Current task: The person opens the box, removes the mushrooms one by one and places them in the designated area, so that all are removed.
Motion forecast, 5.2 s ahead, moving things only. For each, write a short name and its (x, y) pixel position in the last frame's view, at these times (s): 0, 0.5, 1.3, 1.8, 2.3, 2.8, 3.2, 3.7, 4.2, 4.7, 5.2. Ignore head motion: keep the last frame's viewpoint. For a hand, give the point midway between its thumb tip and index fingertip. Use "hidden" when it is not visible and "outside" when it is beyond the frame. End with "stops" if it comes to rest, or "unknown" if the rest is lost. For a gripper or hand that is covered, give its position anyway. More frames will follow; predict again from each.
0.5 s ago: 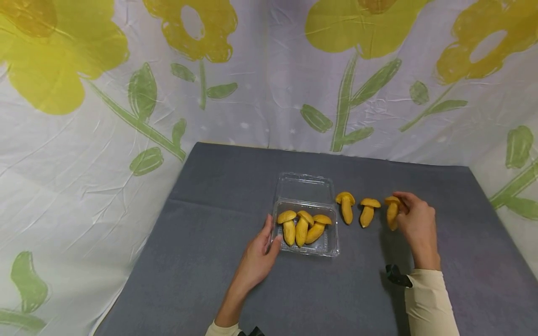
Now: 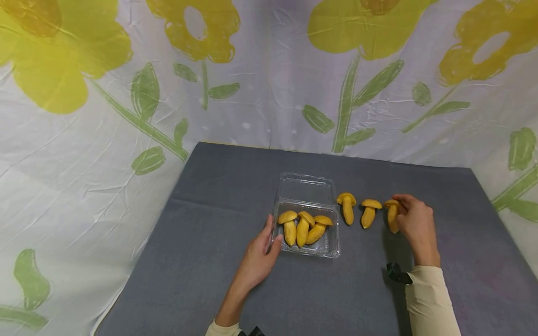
right hand: (393, 206) (391, 205) (392, 206) (391, 192) (359, 188) (314, 209) (303, 218) (301, 220) (301, 220) (302, 216) (302, 214)

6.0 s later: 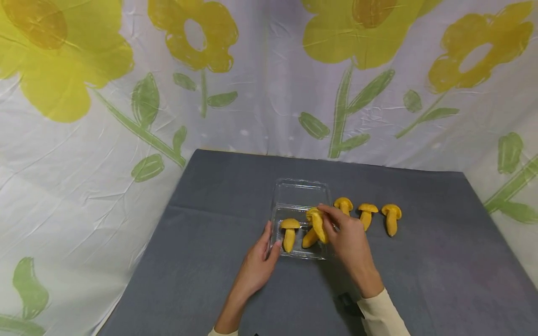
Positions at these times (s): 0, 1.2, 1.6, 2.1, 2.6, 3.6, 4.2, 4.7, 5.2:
yellow mushroom: (317, 225) (349, 225) (351, 228) (351, 232) (349, 238) (352, 245) stops
right hand: (315, 211) (349, 211) (352, 215) (352, 220) (349, 225) (349, 231) (351, 232) (355, 229) (343, 220)

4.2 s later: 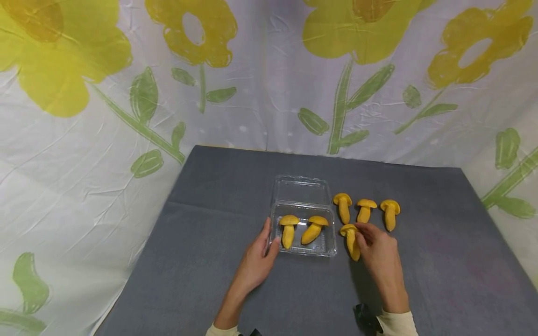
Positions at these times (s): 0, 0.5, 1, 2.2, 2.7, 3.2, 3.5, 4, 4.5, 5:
yellow mushroom: (288, 230) (288, 230) (288, 230) (288, 230) (288, 230) (286, 232) (287, 233) (288, 233) (291, 233) (301, 227)
right hand: (350, 228) (354, 224) (343, 215) (286, 223) (281, 223) (280, 225) (280, 225) (281, 223) (284, 221) (295, 214)

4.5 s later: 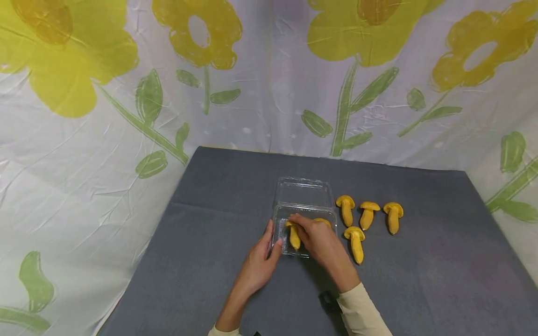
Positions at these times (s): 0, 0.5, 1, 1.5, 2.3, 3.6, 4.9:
yellow mushroom: (294, 234) (304, 228) (316, 226) (323, 227) (341, 227) (377, 235) (377, 243)
right hand: (287, 223) (298, 216) (310, 214) (318, 215) (338, 215) (373, 223) (371, 229)

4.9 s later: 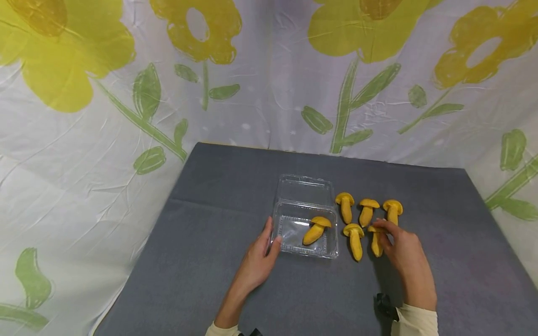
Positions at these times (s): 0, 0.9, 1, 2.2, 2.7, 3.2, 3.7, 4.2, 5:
right hand: (371, 227) (373, 229) (372, 228) (315, 225) (314, 227) (309, 227) (310, 224) stops

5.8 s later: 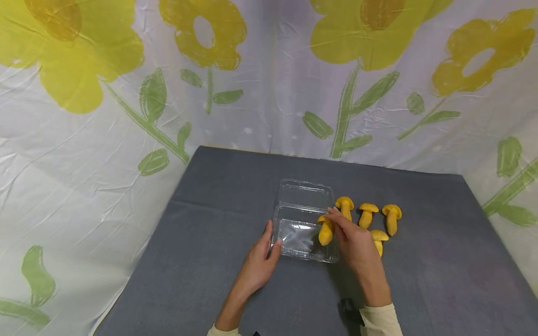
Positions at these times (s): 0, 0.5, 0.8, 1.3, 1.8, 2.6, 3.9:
curved yellow mushroom: (326, 231) (338, 227) (348, 226) (366, 228) (380, 232) (398, 240) (400, 246)
right hand: (324, 221) (336, 217) (347, 215) (367, 218) (380, 220) (398, 227) (399, 233)

